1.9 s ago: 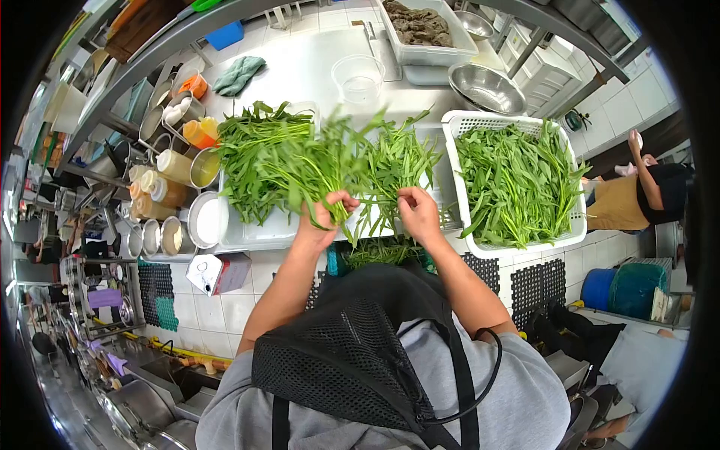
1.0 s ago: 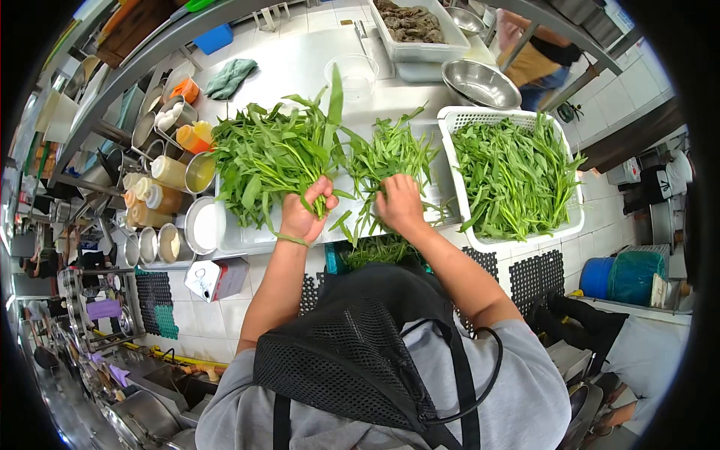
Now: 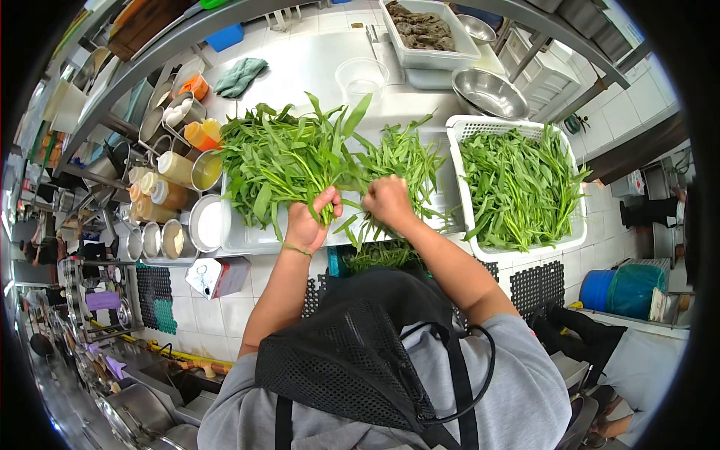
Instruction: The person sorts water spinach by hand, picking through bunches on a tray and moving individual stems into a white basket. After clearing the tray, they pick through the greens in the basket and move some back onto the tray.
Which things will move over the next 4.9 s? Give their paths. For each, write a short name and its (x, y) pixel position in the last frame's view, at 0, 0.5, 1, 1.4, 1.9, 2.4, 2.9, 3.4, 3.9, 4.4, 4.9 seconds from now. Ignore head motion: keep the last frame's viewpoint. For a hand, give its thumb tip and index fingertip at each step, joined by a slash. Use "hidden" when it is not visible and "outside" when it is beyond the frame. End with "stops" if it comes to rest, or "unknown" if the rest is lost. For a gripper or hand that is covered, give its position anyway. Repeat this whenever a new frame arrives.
large bunch of water spinach: (304, 160) (324, 167) (291, 161) (283, 161) (294, 160) (294, 166) (300, 164) (298, 165) (324, 174) (312, 172) (312, 170)
left hand: (330, 186)/(333, 184) (354, 194)/(351, 191) (316, 188)/(319, 184) (309, 186)/(313, 184) (322, 187)/(324, 186) (322, 191)/(325, 191) (327, 191)/(330, 191) (326, 193)/(328, 190) (358, 196)/(355, 196) (333, 198)/(333, 189) (334, 195)/(333, 192)
right hand: (370, 194)/(375, 190) (372, 209)/(373, 203) (398, 164)/(408, 153) (414, 162)/(418, 156) (406, 193)/(417, 195) (410, 196)/(414, 194) (408, 182)/(418, 171) (401, 184)/(406, 183) (362, 211)/(365, 211) (413, 168)/(423, 171) (408, 188)/(410, 194)

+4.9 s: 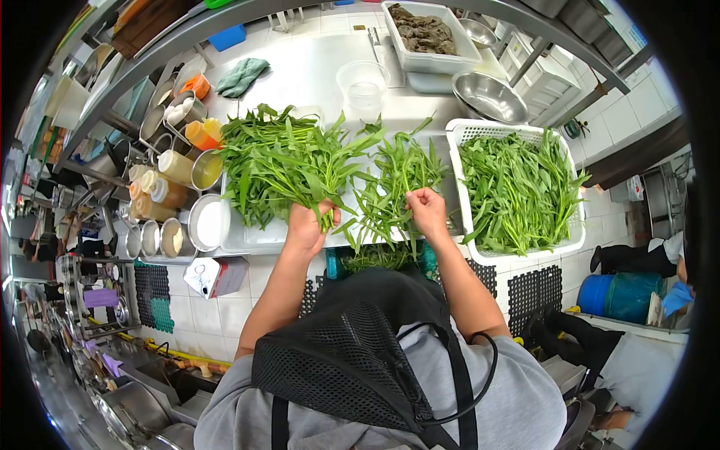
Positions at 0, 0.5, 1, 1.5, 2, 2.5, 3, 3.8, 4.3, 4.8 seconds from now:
large bunch of water spinach: (312, 171) (328, 182) (317, 181) (320, 179) (316, 185) (327, 185) (321, 180) (322, 179) (334, 183) (317, 169)
left hand: (333, 197)/(333, 193) (359, 201)/(354, 193) (346, 201)/(343, 193) (348, 201)/(344, 193) (347, 206)/(343, 198) (361, 208)/(355, 197) (349, 203)/(347, 195) (352, 200)/(346, 196) (357, 203)/(353, 194) (341, 190)/(338, 184)
right hand: (407, 191)/(409, 197) (366, 215)/(368, 215) (402, 180)/(407, 181) (429, 173)/(432, 176) (426, 172)/(430, 174) (394, 197)/(393, 202) (400, 196)/(410, 198) (412, 188)/(415, 188) (389, 198)/(391, 195) (403, 185)/(402, 185)

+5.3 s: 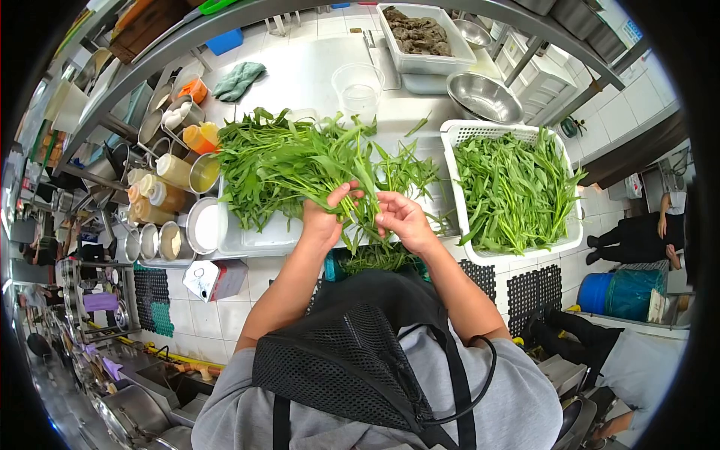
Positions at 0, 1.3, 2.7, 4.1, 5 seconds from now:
large bunch of water spinach: (322, 166) (308, 178) (290, 171) (293, 176) (323, 167)
left hand: (346, 183)/(345, 174) (335, 202)/(331, 187) (320, 194)/(315, 183) (322, 201)/(320, 193) (351, 204)/(349, 195)
right hand: (377, 214)/(374, 194) (395, 261)/(393, 256) (393, 202)/(400, 203) (388, 177)/(391, 184) (397, 191)/(410, 176)

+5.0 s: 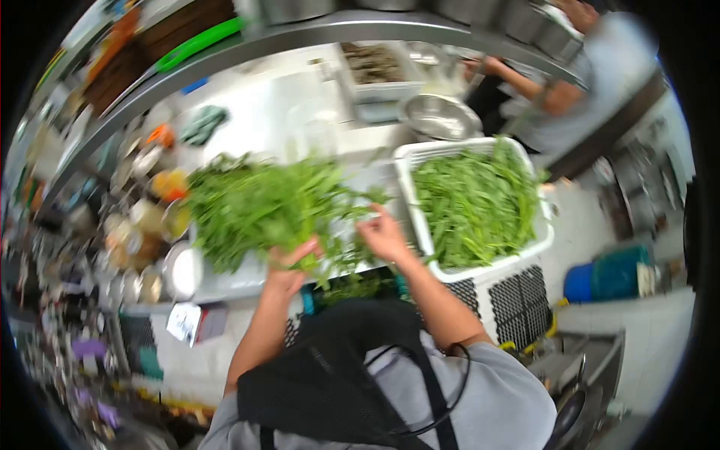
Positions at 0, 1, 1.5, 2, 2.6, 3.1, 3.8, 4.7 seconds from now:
large bunch of water spinach: (283, 208) (257, 200) (359, 216) (365, 208) (330, 227) (314, 219) (316, 237) (237, 262)
left hand: (313, 240)/(310, 232) (292, 236)/(288, 227) (345, 262)/(343, 242) (365, 258)/(357, 232) (349, 240)/(341, 229) (312, 220)/(308, 205) (299, 235)/(297, 224) (188, 267)/(176, 259)
right hand: (358, 222)/(370, 206) (377, 207)/(372, 199) (351, 237)/(349, 226) (365, 222)/(363, 221) (335, 266)/(334, 254) (323, 273)/(317, 248) (332, 275)/(336, 255) (260, 264)/(252, 252)

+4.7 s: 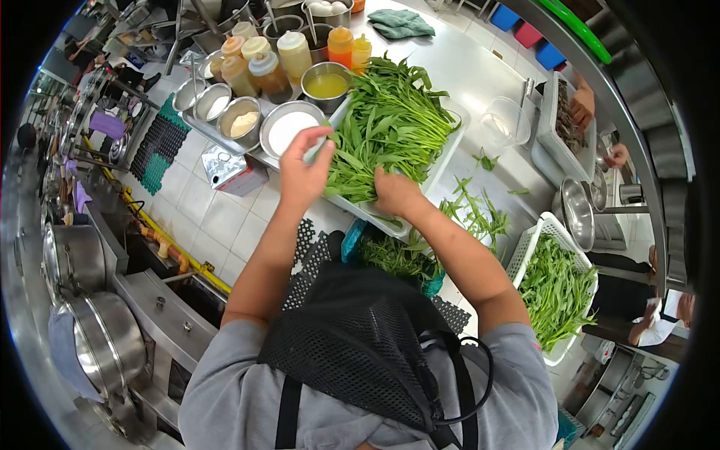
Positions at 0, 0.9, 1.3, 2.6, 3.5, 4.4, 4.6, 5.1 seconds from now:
large bunch of water spinach: (360, 171) (386, 180) stops
loose pile of water spinach stems and leaves: (472, 216) (472, 216) (448, 227) (432, 262) hidden hidden hidden hidden
left hand: (328, 143)/(319, 123) (388, 202)/(412, 190) (388, 201)/(411, 186) (458, 284)/(473, 262) (472, 247)/(475, 222) (449, 285)/(452, 263) (466, 262)/(470, 240) (451, 285)/(454, 262)
right hand: (384, 194)/(383, 176) (485, 248)/(506, 247) (482, 228)/(503, 225) (466, 283)/(471, 268) (510, 289)/(536, 272) (510, 289)/(538, 272) unknown

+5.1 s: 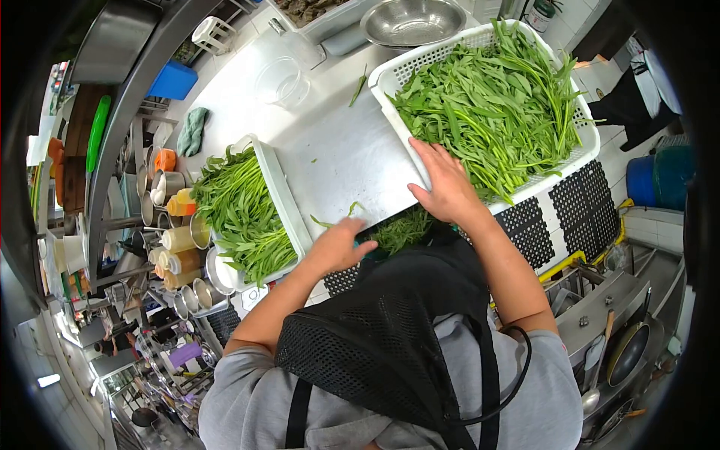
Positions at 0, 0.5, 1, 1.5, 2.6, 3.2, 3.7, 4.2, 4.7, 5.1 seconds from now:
handful of water spinach: hidden hidden hidden hidden hidden (543, 87) (538, 76) (528, 74) (523, 69) (566, 61)
left hand: (373, 243)/(362, 220) (366, 232)/(354, 204) (372, 137)/(366, 117) (364, 101)/(367, 96) (386, 236)/(389, 223) (439, 241)/(466, 210) unknown

